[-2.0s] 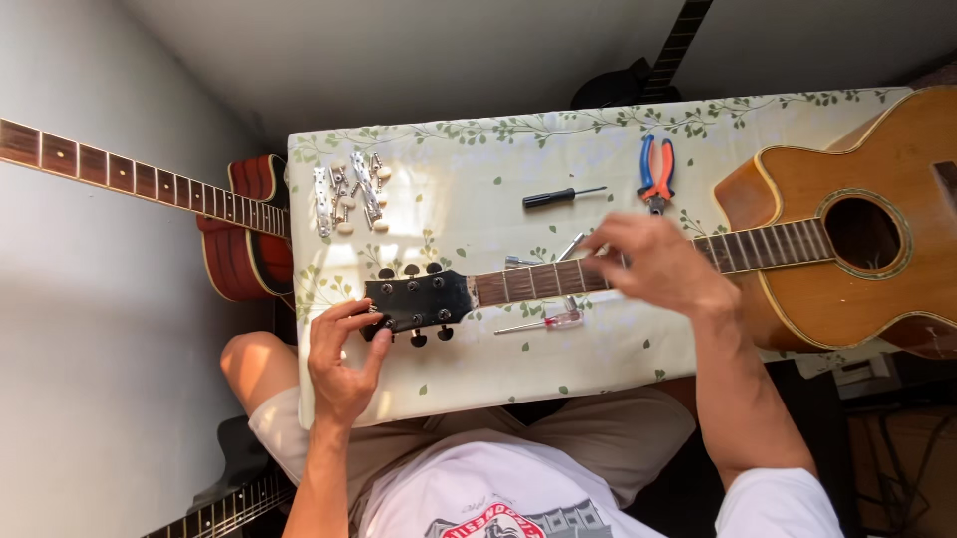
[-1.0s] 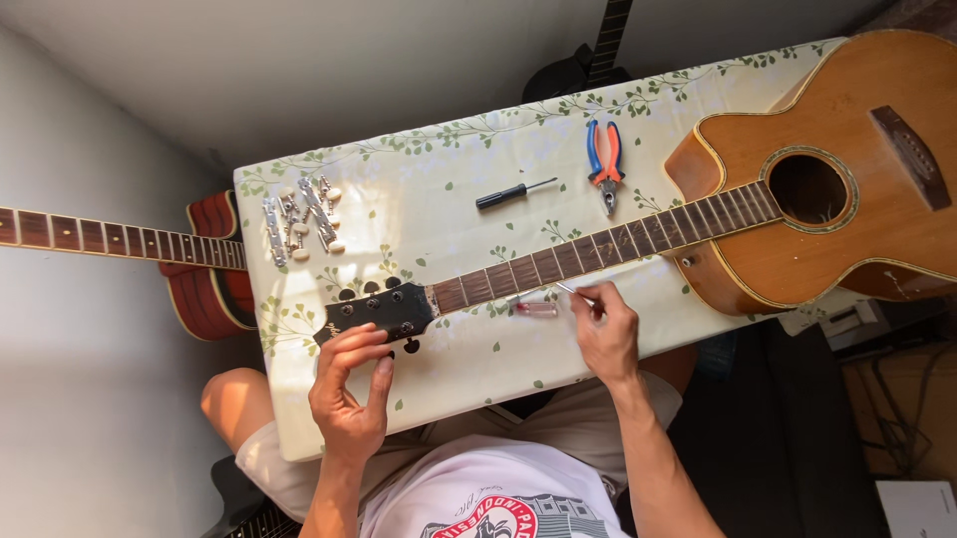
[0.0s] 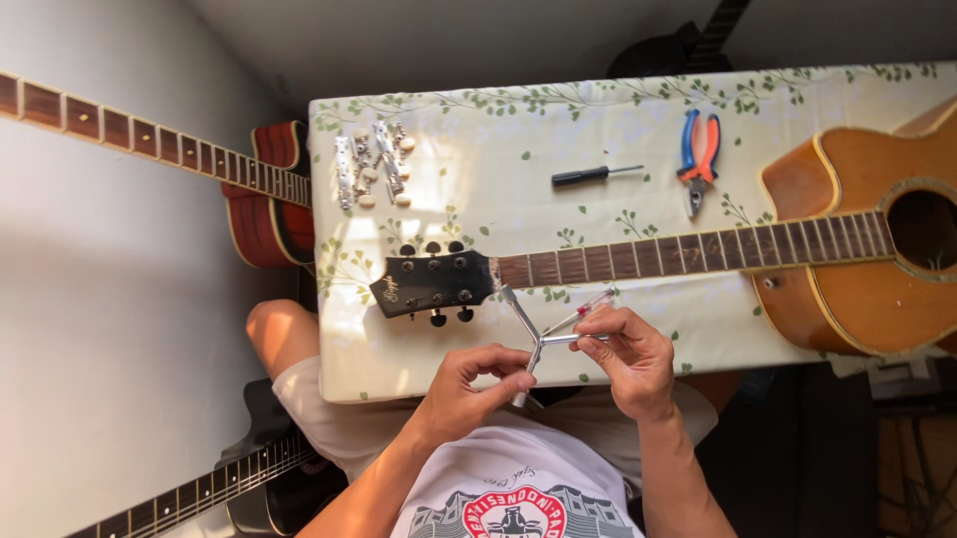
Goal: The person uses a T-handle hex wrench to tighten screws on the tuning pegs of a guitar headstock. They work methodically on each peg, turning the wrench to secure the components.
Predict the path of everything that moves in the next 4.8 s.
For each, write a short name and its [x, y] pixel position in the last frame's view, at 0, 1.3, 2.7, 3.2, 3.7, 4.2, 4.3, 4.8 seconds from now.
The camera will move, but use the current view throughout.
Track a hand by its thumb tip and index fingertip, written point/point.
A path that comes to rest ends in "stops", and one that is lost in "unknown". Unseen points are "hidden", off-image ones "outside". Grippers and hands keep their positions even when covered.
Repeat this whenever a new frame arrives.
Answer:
silver Y-shaped socket wrench: [538, 341] [444, 252] [445, 255] [445, 251] [443, 249] [438, 248] stops
left hand: [531, 380]/[532, 367] [453, 266]/[450, 261] [453, 270]/[451, 263] [447, 272]/[445, 266] [451, 268]/[448, 259] stops
right hand: [581, 342]/[582, 334] [454, 272]/[451, 260] [439, 278]/[444, 264] [442, 277]/[449, 262] [440, 274]/[443, 258] [433, 269]/[437, 259] stops

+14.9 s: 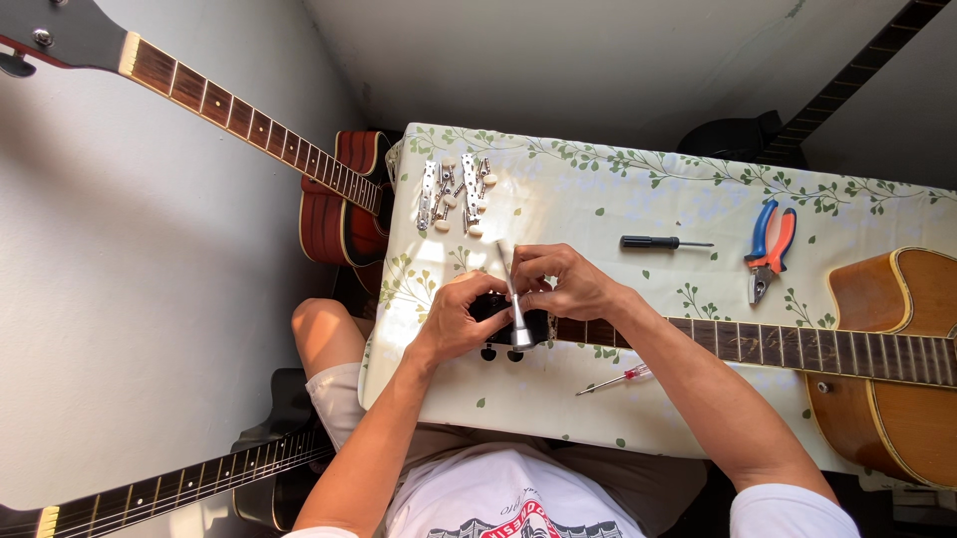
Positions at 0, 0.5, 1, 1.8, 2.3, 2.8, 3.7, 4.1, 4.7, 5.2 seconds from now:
silver Y-shaped socket wrench: [514, 296] [511, 294] [513, 302] [516, 291] [515, 292] [514, 289] [515, 291] [515, 290] [517, 293] [535, 246]
right hand: [508, 308]/[517, 302] [506, 308]/[514, 308] [507, 312]/[518, 306] [504, 308]/[522, 300] [504, 305]/[523, 297] [503, 309]/[513, 297] [504, 309]/[517, 299] [505, 307]/[520, 299] [505, 314]/[520, 300] [515, 267]/[530, 270]

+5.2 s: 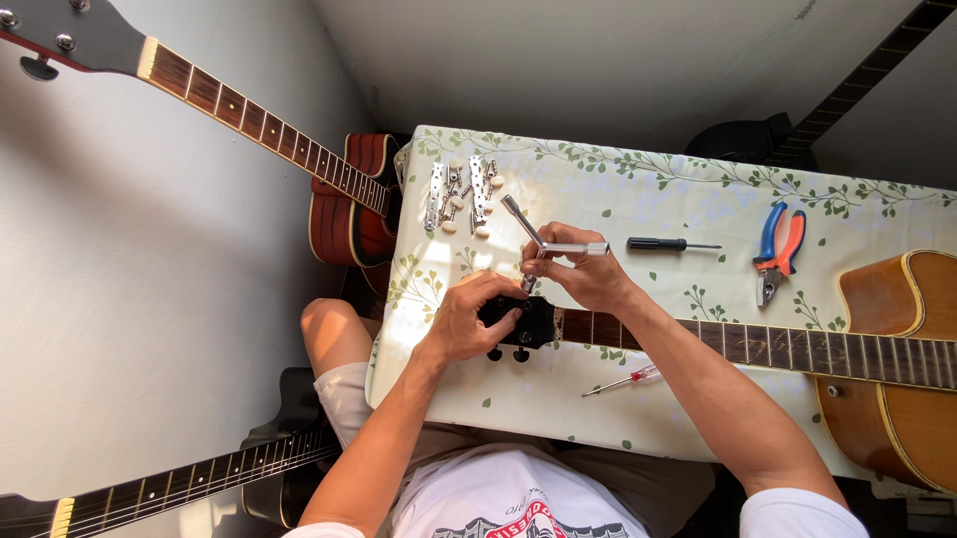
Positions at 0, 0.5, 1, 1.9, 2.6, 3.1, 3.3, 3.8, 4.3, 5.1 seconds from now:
silver Y-shaped socket wrench: [541, 247] [534, 255] [520, 288] [523, 289] [521, 289] [521, 292] [519, 291] [519, 290] [517, 288] [541, 243]
right hand: [522, 267]/[537, 270] [518, 275]/[524, 274] [515, 305]/[512, 301] [512, 311]/[529, 302] [508, 311]/[528, 296] [510, 313]/[526, 297] [512, 310]/[525, 303] [512, 307]/[519, 301] [508, 306]/[518, 306] [525, 264]/[533, 265]

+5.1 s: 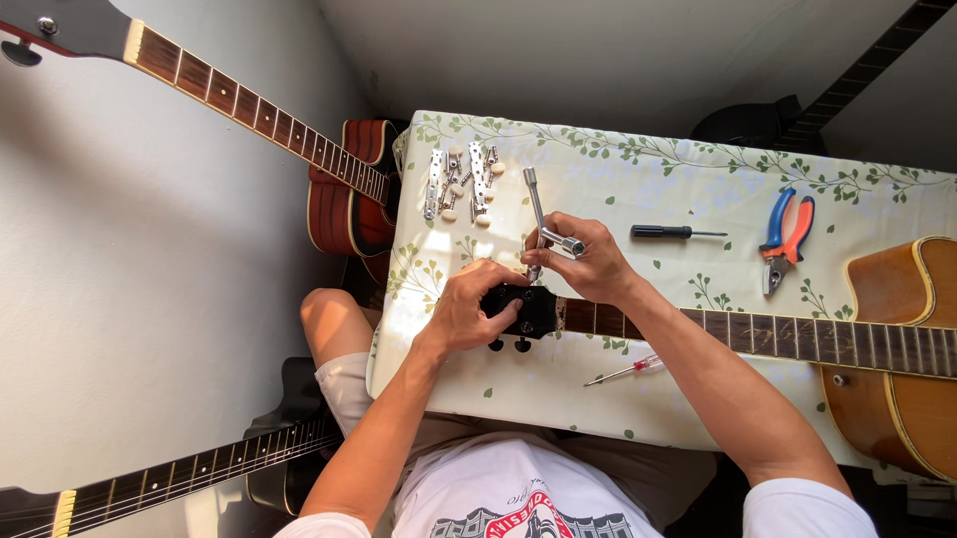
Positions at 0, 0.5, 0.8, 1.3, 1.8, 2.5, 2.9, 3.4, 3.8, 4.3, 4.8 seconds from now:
silver Y-shaped socket wrench: [541, 232] [529, 230] [529, 240] [539, 252] [527, 274] [523, 279] [522, 288] [517, 283] [517, 284] [525, 283] [518, 288]
left hand: [521, 301]/[527, 284] [511, 288]/[519, 274] [512, 286]/[512, 265] [522, 289]/[520, 267] [527, 297]/[526, 292] [525, 298]/[526, 294] [529, 303]/[522, 289] [529, 301]/[525, 291] [523, 301]/[519, 293] [525, 302]/[523, 292] [522, 301]/[515, 296]
right hand: [525, 253]/[533, 255] [537, 231]/[527, 242] [539, 241]/[540, 232] [541, 232]/[547, 243] [525, 257]/[531, 265] [522, 294]/[513, 294] [514, 303]/[524, 291] [512, 298]/[516, 291] [514, 296]/[518, 295] [509, 299]/[512, 290] [509, 308]/[515, 294]

